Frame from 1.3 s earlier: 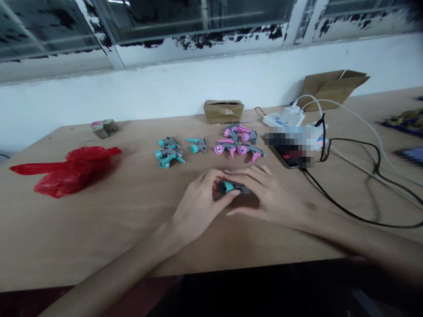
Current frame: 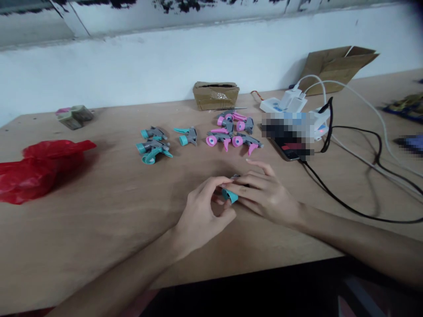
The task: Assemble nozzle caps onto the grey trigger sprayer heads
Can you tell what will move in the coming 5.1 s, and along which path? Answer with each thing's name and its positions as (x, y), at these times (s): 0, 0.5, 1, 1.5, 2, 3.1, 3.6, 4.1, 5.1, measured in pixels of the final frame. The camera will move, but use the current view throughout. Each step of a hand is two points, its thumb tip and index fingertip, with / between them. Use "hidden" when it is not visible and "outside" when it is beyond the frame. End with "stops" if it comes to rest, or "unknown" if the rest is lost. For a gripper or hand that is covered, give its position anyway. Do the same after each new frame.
teal and grey trigger sprayer head: (231, 194) (234, 185) (244, 177) (238, 184) (236, 185) (235, 186) (235, 185) (233, 188) (234, 192)
small white round cap insert: hidden hidden (207, 170) (232, 184) (231, 187) (232, 188) (233, 188) (233, 191) (234, 198)
left hand: (224, 204)/(233, 184) (222, 195)/(222, 194) (205, 176)/(207, 179) (226, 187)/(227, 192) (225, 192)/(225, 197) (226, 195)/(226, 191) (226, 194)/(230, 191) (225, 199)/(228, 197) (235, 207)/(227, 181)
right hand: (238, 194)/(222, 190) (233, 194)/(225, 183) (239, 187)/(236, 171) (234, 195)/(233, 178) (232, 198)/(230, 182) (232, 199)/(230, 185) (232, 200)/(232, 185) (233, 200)/(230, 191) (231, 206)/(235, 190)

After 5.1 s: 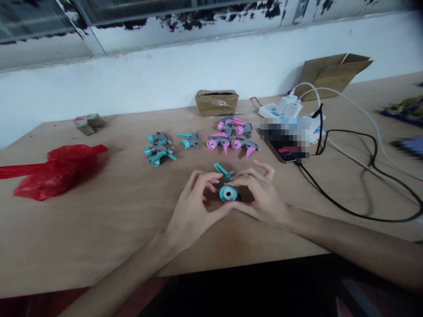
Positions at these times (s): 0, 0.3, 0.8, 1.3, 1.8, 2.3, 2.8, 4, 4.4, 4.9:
teal and grey trigger sprayer head: (229, 189) (225, 194) (157, 146) (166, 145) (177, 143) (177, 143) (177, 143) (177, 143) (172, 147) (179, 151)
teal and grey trigger sprayer head: (190, 141) (190, 141) (190, 141) (192, 139) (230, 169) (237, 190) (233, 195) (239, 185) (239, 187) (239, 181)
small white round cap insert: (228, 194) (223, 197) (204, 175) (189, 157) (177, 142) (177, 142) (177, 142) (177, 142) hidden hidden
left hand: (231, 204)/(224, 181) (228, 204)/(227, 194) (164, 142)/(156, 139) (191, 149)/(189, 143) (231, 176)/(227, 165) (232, 194)/(232, 185) (231, 204)/(229, 191) (222, 185)/(222, 178) (190, 153)/(184, 142) (216, 177)/(218, 170)
right hand: (228, 203)/(231, 189) (225, 213)/(227, 191) (225, 198)/(229, 182) (227, 192)/(231, 181) (231, 199)/(236, 166) (235, 193)/(227, 184) (234, 200)/(225, 192) (235, 192)/(231, 181) (235, 192)/(231, 183) (236, 188)/(234, 179)

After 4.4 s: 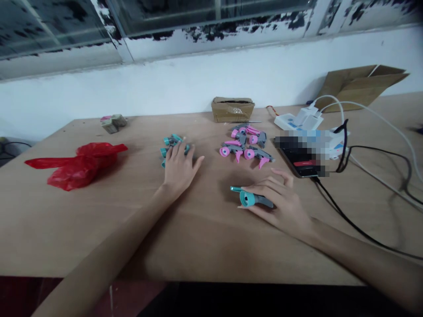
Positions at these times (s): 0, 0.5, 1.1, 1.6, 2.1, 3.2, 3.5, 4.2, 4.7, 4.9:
teal and grey trigger sprayer head: (252, 199) (252, 193) (247, 199) (244, 200) (245, 204) (248, 210) (248, 205) (246, 207) stops
left hand: (203, 158)/(197, 147) (228, 186)/(230, 178) (245, 204)/(245, 192) (236, 209)/(243, 194) (244, 209)/(244, 197) (244, 212)/(245, 199) (245, 204)/(246, 195) (245, 209)/(243, 198) (242, 207)/(243, 200) (240, 204)/(242, 200)
right hand: (247, 203)/(243, 193) (248, 199)/(247, 190) (243, 203)/(237, 194) (242, 204)/(235, 198) (241, 206)/(238, 202) (242, 213)/(237, 201) (241, 208)/(238, 199) (240, 211)/(237, 203) (239, 211)/(237, 205) (238, 213)/(237, 206)

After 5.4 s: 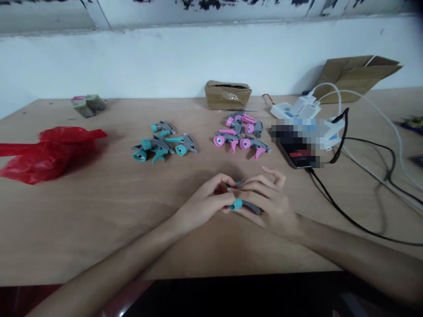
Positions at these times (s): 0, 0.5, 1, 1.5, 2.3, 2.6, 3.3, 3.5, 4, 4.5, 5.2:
teal and grey trigger sprayer head: (241, 203) (241, 187) (254, 183) (245, 191) (243, 194) (243, 194) (242, 190) (241, 189) (226, 176) (224, 164) (191, 130)
small white round cap insert: hidden hidden (231, 174) (239, 191) (239, 193) (241, 192) (245, 190) (242, 190) hidden hidden hidden
left hand: (238, 197)/(236, 192) (231, 198)/(231, 204) (224, 175)/(227, 184) (234, 191)/(226, 196) (234, 198)/(238, 191) (233, 199)/(237, 196) (234, 200)/(246, 193) (239, 211)/(241, 199) (222, 193)/(214, 185) (218, 189)/(215, 180) (191, 162)/(188, 182)
right hand: (234, 203)/(232, 197) (239, 191)/(229, 187) (244, 190)/(246, 175) (239, 198)/(238, 184) (241, 196)/(240, 187) (240, 198)/(238, 188) (239, 196)/(242, 183) (236, 199)/(241, 186) (219, 185)/(215, 181) (217, 176)/(211, 170) (200, 141)/(201, 133)

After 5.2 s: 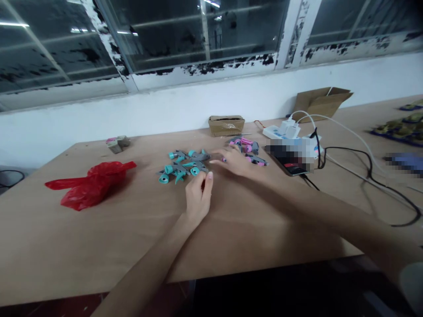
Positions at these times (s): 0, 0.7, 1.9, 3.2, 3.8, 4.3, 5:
pink and grey trigger sprayer head: (228, 159) (232, 161) (256, 202) (257, 204) (257, 199) stops
small white round cap insert: hidden (228, 157) hidden hidden hidden (247, 190) (249, 186)
left hand: (211, 176)/(209, 192) (220, 179)/(216, 188) (251, 204)/(249, 194) (252, 200)/(252, 190) (247, 196)/(244, 193) (241, 193)/(242, 196) (246, 184)/(245, 190)
right hand: (213, 161)/(212, 155) (227, 164)/(225, 155) (249, 211)/(250, 199) (251, 200)/(247, 194) (251, 193)/(249, 189) (250, 194)/(252, 189) (250, 200)/(251, 184)

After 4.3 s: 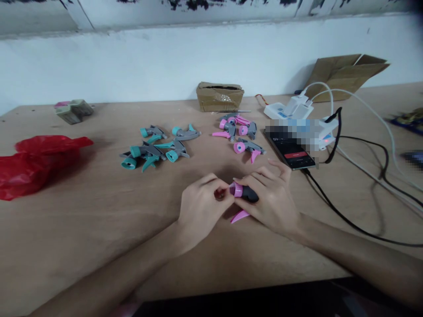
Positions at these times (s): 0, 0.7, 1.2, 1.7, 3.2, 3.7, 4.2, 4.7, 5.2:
pink and grey trigger sprayer head: (244, 195) (247, 194) (248, 194) (249, 198) (247, 199) (246, 196) (212, 146) stops
pink and grey trigger sprayer head: (248, 148) (248, 148) (248, 148) (248, 148) (248, 148) (248, 148) (248, 148) (245, 146) (243, 173)
small white round cap insert: (233, 188) (236, 186) (240, 190) (238, 196) (238, 197) hidden hidden hidden hidden
left hand: (224, 192)/(226, 196) (232, 183)/(230, 190) (236, 195)/(235, 193) (236, 199)/(236, 196) (232, 201)/(236, 199) (234, 197)/(232, 202) (190, 159)/(198, 163) (197, 162)/(206, 170) (216, 176)/(218, 173)
right hand: (236, 194)/(239, 188) (234, 204)/(238, 183) (234, 205)/(237, 186) (234, 206)/(238, 191) (232, 215)/(237, 195) (233, 202)/(232, 188) (201, 152)/(207, 148) (237, 154)/(235, 141) (237, 178)/(233, 163)

